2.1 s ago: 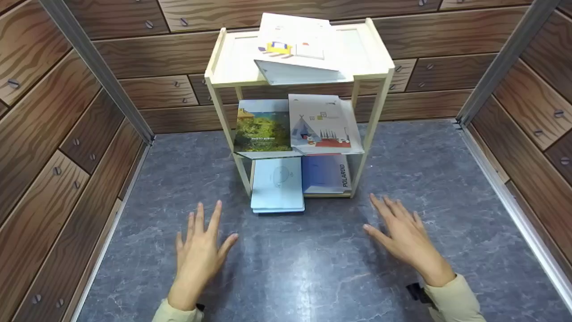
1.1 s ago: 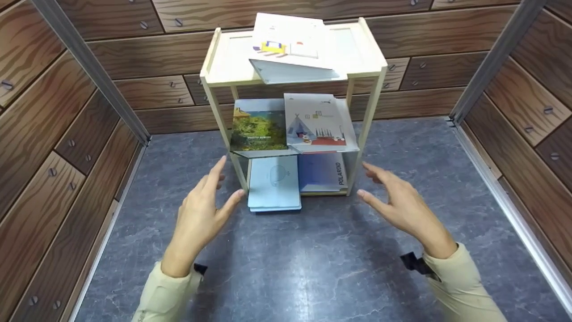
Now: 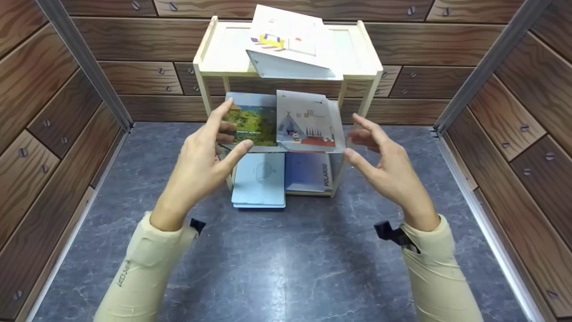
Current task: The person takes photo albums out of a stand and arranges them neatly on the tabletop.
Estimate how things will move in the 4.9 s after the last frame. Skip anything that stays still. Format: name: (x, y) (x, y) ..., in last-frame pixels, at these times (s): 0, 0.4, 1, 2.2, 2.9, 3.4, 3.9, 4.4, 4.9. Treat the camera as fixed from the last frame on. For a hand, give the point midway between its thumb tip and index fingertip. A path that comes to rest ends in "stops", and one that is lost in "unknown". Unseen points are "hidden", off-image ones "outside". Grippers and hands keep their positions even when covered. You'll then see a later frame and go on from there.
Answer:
white photo album with yellow armchair cover: (290, 38) (290, 38) (290, 38) (295, 40) (291, 43) (292, 43) (292, 43) (292, 45) (292, 50)
left hand: (253, 127) (255, 111) (262, 90) (278, 90) (266, 79) (265, 72) (267, 74) (266, 69) (268, 78)
right hand: (355, 138) (352, 125) (346, 104) (342, 97) (352, 92) (346, 92) (346, 94) (344, 96) (346, 102)

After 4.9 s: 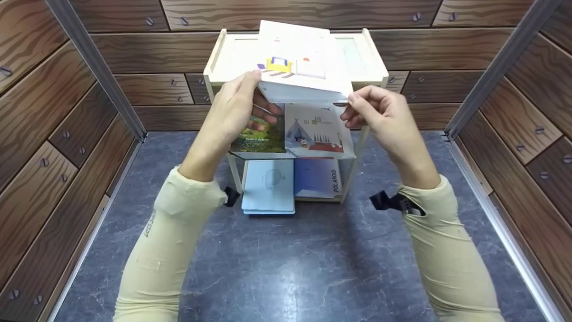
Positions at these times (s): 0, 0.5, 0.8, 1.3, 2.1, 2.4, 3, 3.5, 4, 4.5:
white photo album with yellow armchair cover: (299, 59) (302, 68) (303, 73) (309, 85) (338, 116) (352, 123) (372, 138) (380, 148) (391, 155) (402, 163)
left hand: (276, 87) (278, 112) (281, 122) (285, 135) (312, 162) (324, 169) (344, 179) (352, 188) (360, 193) (370, 199)
right hand: (353, 108) (354, 124) (354, 133) (357, 141) (381, 166) (392, 173) (409, 191) (416, 199) (424, 206) (431, 214)

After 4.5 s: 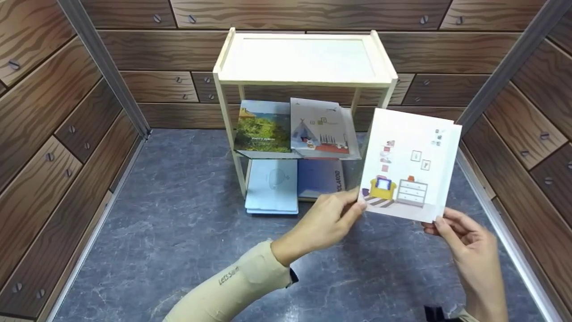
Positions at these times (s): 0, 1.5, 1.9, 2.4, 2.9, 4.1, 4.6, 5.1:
white photo album with yellow armchair cover: (409, 165) (406, 188) (399, 195) (393, 203) (389, 208) stops
left hand: (376, 200) (383, 218) (379, 221) (376, 229) stops
right hand: (436, 217) (437, 230) (429, 234) (425, 239) (423, 240) stops

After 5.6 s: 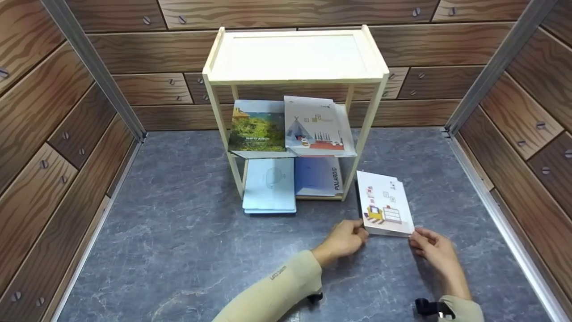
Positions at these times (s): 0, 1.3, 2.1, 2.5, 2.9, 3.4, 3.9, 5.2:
left hand: (371, 228) (352, 215) (332, 195) (319, 185) (307, 171) (301, 161) stops
right hand: (419, 233) (406, 221) (384, 208) (370, 198) (363, 183) (358, 170) (355, 169) (354, 166)

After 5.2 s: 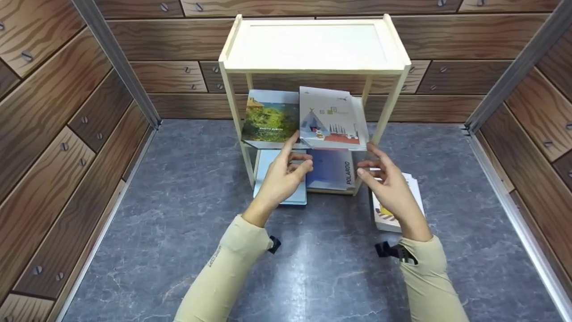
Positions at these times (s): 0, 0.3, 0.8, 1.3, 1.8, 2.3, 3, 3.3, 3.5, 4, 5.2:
white photo album with blue tent cover: (331, 118) (331, 118) (333, 123) (335, 128) (334, 132) (334, 131) (337, 143) (340, 153) (341, 159) (341, 169) (342, 198)
left hand: (313, 150) (313, 150) (317, 155) (318, 161) (310, 156) (311, 154) (315, 171) (317, 182) (318, 190) (318, 204) (318, 231)
right hand: (368, 161) (368, 160) (371, 165) (376, 169) (378, 164) (374, 165) (376, 181) (377, 190) (377, 196) (379, 206) (380, 233)

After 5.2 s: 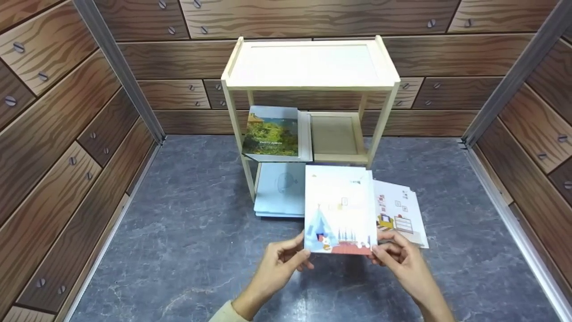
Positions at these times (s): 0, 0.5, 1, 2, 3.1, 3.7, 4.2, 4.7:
white photo album with blue tent cover: (340, 209) (340, 224) (339, 234) (339, 253) stops
left hand: (317, 243) (319, 256) (320, 264) (322, 281) (328, 279) stops
right hand: (379, 245) (377, 257) (377, 266) (376, 286) (379, 283) stops

